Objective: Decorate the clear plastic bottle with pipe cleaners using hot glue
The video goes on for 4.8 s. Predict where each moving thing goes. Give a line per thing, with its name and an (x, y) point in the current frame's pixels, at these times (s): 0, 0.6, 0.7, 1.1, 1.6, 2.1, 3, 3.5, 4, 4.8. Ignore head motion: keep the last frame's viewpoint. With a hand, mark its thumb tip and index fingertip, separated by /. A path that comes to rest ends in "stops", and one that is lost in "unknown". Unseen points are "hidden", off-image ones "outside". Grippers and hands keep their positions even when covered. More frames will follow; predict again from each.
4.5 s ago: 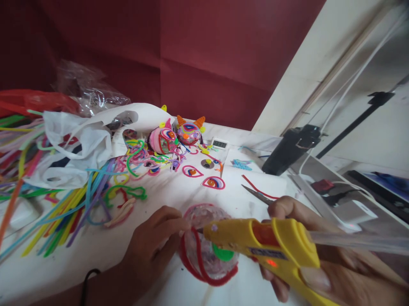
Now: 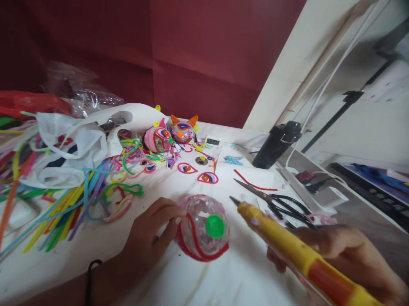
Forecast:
yellow hot glue gun: (300, 259) (248, 248) (239, 232) stops
left hand: (175, 215)/(186, 217) (176, 218)/(187, 219) (176, 217)/(187, 219) (175, 219)/(187, 220) (175, 220)/(188, 219) (176, 221)/(189, 221) (190, 209)/(196, 200) (193, 220)/(207, 201) (195, 221)/(213, 203) (196, 218)/(211, 200)
right hand: (319, 292)/(305, 254) (263, 252)/(253, 237) (250, 254)/(235, 236) (194, 254)/(191, 230) (188, 256)/(187, 234) (189, 256)/(188, 238) (206, 255)/(199, 236) (212, 251)/(198, 242) (213, 246)/(203, 250) (225, 236)/(226, 212)

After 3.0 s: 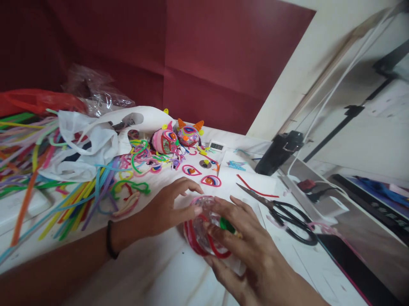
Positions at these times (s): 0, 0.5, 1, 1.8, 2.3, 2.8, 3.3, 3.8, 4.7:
clear plastic bottle with green cap and red pipe cleaner trim: (209, 227) (208, 228) (208, 227) (213, 222) (211, 222) (208, 219) (208, 216) (207, 215) (209, 212)
left hand: (197, 207)/(203, 199) (199, 218)/(213, 201) (201, 219)/(218, 203) (202, 216)/(217, 201) (198, 211)/(210, 198) (202, 210)/(204, 195) (201, 208)/(201, 193) (200, 208)/(201, 193) (195, 216)/(208, 190)
right hand: (213, 250)/(206, 232) (218, 247)/(205, 238) (218, 243)/(209, 247) (230, 234)/(232, 211) (221, 225)/(227, 199) (218, 221)/(222, 189) (215, 217)/(220, 183) (216, 217)/(220, 182) (219, 217)/(228, 182)

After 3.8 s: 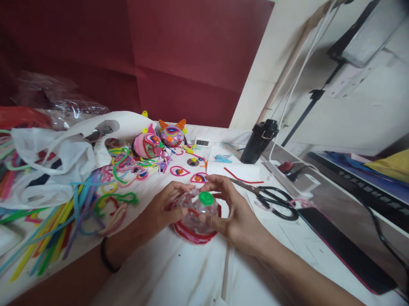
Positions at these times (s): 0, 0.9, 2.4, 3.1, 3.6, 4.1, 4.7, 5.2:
left hand: (189, 211)/(189, 194) (184, 220)/(195, 190) (196, 213)/(190, 194) (190, 210)/(197, 187) (190, 208)/(197, 187) (187, 209)/(196, 187) stops
right hand: (205, 216)/(205, 181) (208, 215)/(213, 180) (205, 217)/(209, 180) (207, 216)/(203, 178) (206, 215)/(204, 178) stops

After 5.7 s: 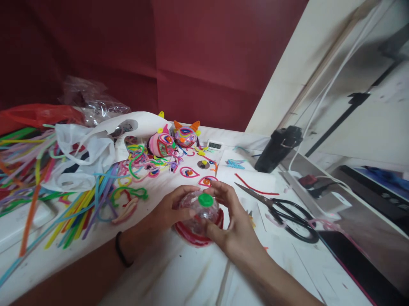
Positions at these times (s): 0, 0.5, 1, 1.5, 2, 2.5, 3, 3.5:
clear plastic bottle with green cap and red pipe cleaner trim: (199, 218) (199, 218) (198, 216) (197, 213) (194, 212) (192, 208) (200, 212) (197, 212)
left hand: (196, 213)/(200, 192) (195, 211)/(199, 191) (191, 203)/(196, 185) (191, 193)/(197, 182) (198, 205)/(198, 184) (194, 197)/(192, 179) (207, 202)/(201, 184) (209, 206)/(197, 183)
right hand: (205, 220)/(210, 184) (212, 223)/(217, 185) (211, 216)/(216, 184) (209, 210)/(213, 180) (209, 208)/(212, 180) (233, 211)/(231, 199) (241, 215)/(236, 208) (245, 217)/(237, 211)

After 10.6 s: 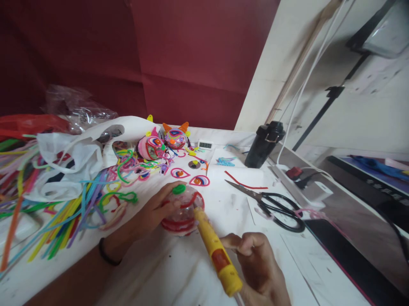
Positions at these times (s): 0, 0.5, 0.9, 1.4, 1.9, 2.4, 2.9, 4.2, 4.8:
yellow hot glue gun: (217, 252) (232, 254) (232, 249) (238, 257) stops
left hand: (182, 200)/(185, 185) (180, 201)/(183, 185) (181, 202)/(185, 188) (181, 204)/(185, 187) (181, 205)/(187, 189) (183, 205)/(188, 189) (183, 206)/(186, 187) (173, 205)/(175, 207) (172, 205)/(174, 212)
right hand: (233, 270)/(243, 255) (249, 269)/(253, 255) (239, 258)/(235, 250) (200, 203)/(193, 204) (197, 201)/(193, 204) (203, 203)/(198, 203) (202, 204)/(194, 192) (196, 207)/(186, 179) (197, 207)/(186, 180)

